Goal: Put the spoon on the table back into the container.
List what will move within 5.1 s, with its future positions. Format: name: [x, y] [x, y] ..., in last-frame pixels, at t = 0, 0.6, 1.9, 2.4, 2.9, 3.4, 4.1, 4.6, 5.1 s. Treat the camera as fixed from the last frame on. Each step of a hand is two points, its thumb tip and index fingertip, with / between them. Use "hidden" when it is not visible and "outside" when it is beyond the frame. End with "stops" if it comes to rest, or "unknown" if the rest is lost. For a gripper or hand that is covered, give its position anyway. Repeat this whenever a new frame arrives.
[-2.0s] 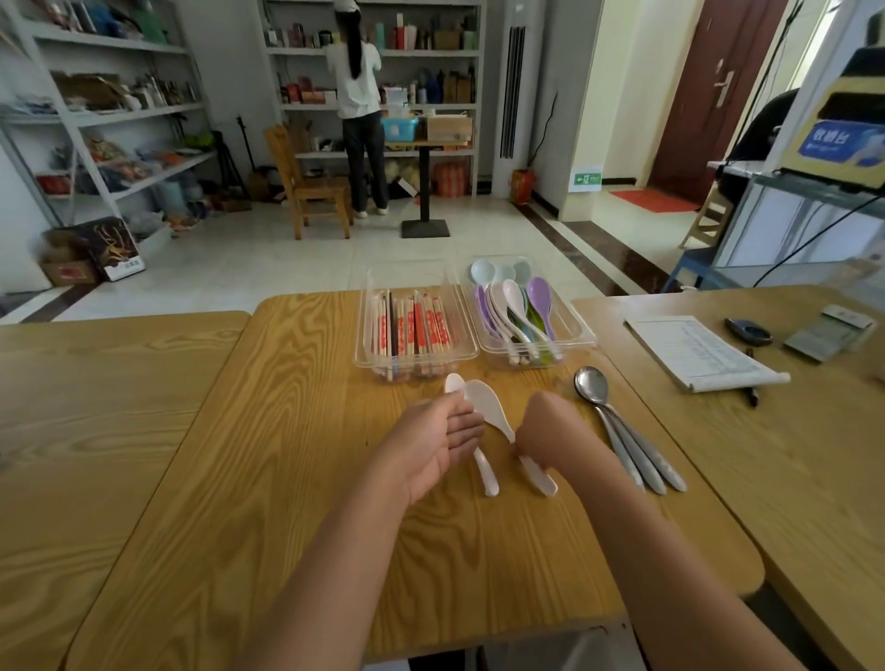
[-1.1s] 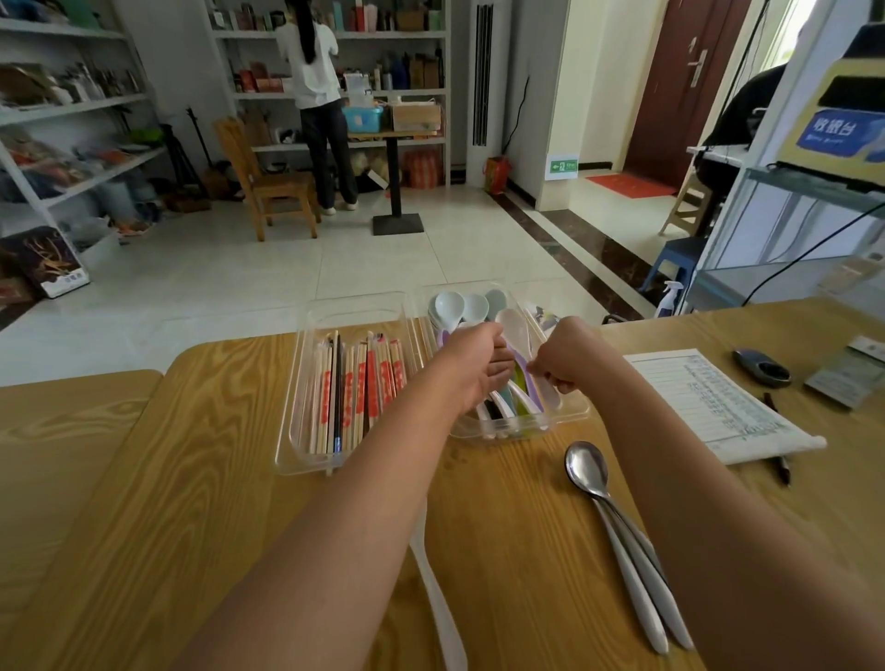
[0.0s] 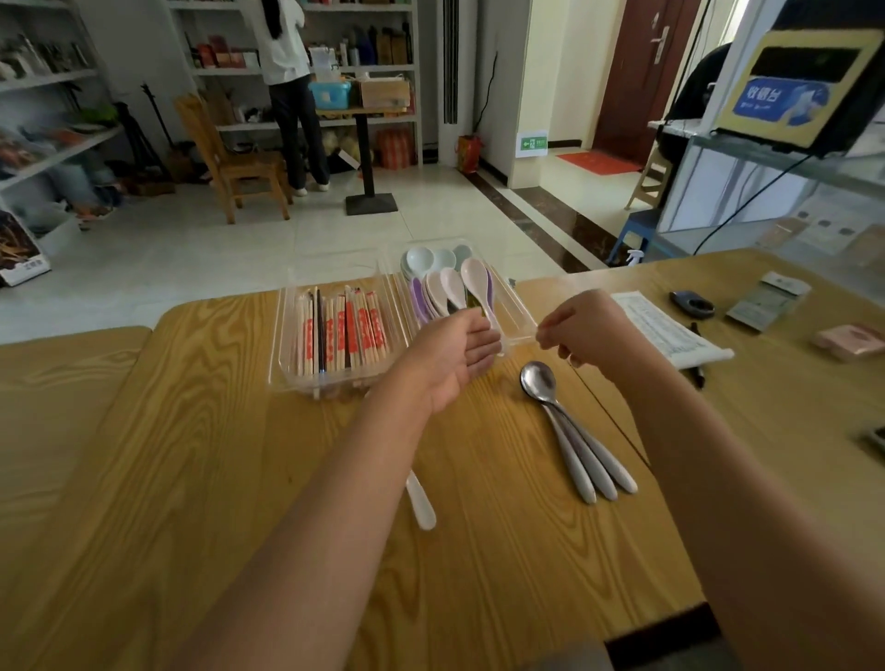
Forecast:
metal spoon: [578, 430] [568, 422] [431, 309] [436, 313] [423, 290] stops
metal spoon: [571, 436] [571, 436] [571, 436] [571, 436] [571, 436] [559, 426] [470, 304] [438, 295] [439, 311]
left hand: [479, 316]/[497, 330] [543, 400]/[564, 417] [405, 270]/[420, 285] [407, 279]/[424, 292] [463, 326]/[483, 337] [534, 406]/[555, 418] [449, 279]/[468, 290] [417, 261]/[435, 276] [420, 279]/[434, 296]
right hand: [542, 339]/[544, 339] [581, 417]/[586, 415] [437, 303]/[442, 306] [442, 300]/[443, 301] [526, 351]/[530, 353] [565, 413]/[572, 413] [470, 296]/[476, 309] [438, 284]/[440, 286] [445, 306]/[442, 312]

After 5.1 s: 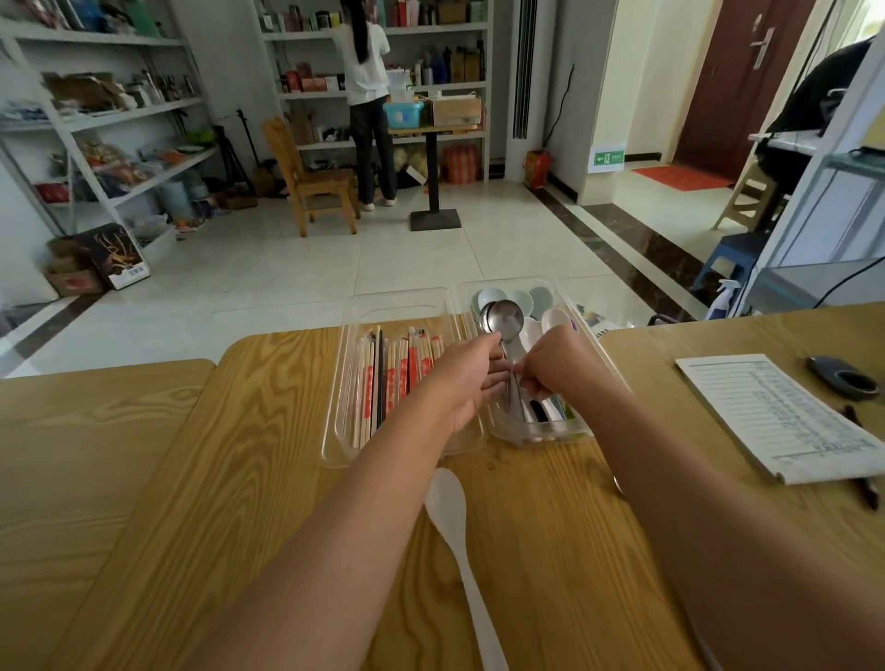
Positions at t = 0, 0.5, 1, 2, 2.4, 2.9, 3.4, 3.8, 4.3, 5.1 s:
metal spoon: [512, 364] [504, 340] [504, 340] [504, 340] hidden hidden hidden hidden hidden hidden
metal spoon: [719, 654] [719, 654] [692, 582] [513, 339] [515, 362] [509, 344] stops
long white plastic spoon: [462, 560] [462, 560] [462, 560] [462, 560] [462, 560] [462, 560] [465, 574] [463, 575] [553, 378] [548, 371]
left hand: [497, 339]/[511, 358] [546, 447]/[573, 460] [612, 512]/[629, 528] [492, 307]/[498, 319] [498, 336]/[503, 349] [477, 365]/[497, 378] [422, 567]/[442, 582] [432, 561]/[454, 565] [543, 362]/[562, 377] [500, 349]/[507, 355]
right hand: [521, 364]/[517, 369] [637, 492]/[640, 492] [668, 549]/[671, 549] [514, 339]/[515, 346] [515, 377]/[520, 381] [512, 381]/[509, 386] [475, 566]/[496, 573] [488, 566]/[492, 576] [551, 393]/[571, 398] [546, 381]/[568, 385]

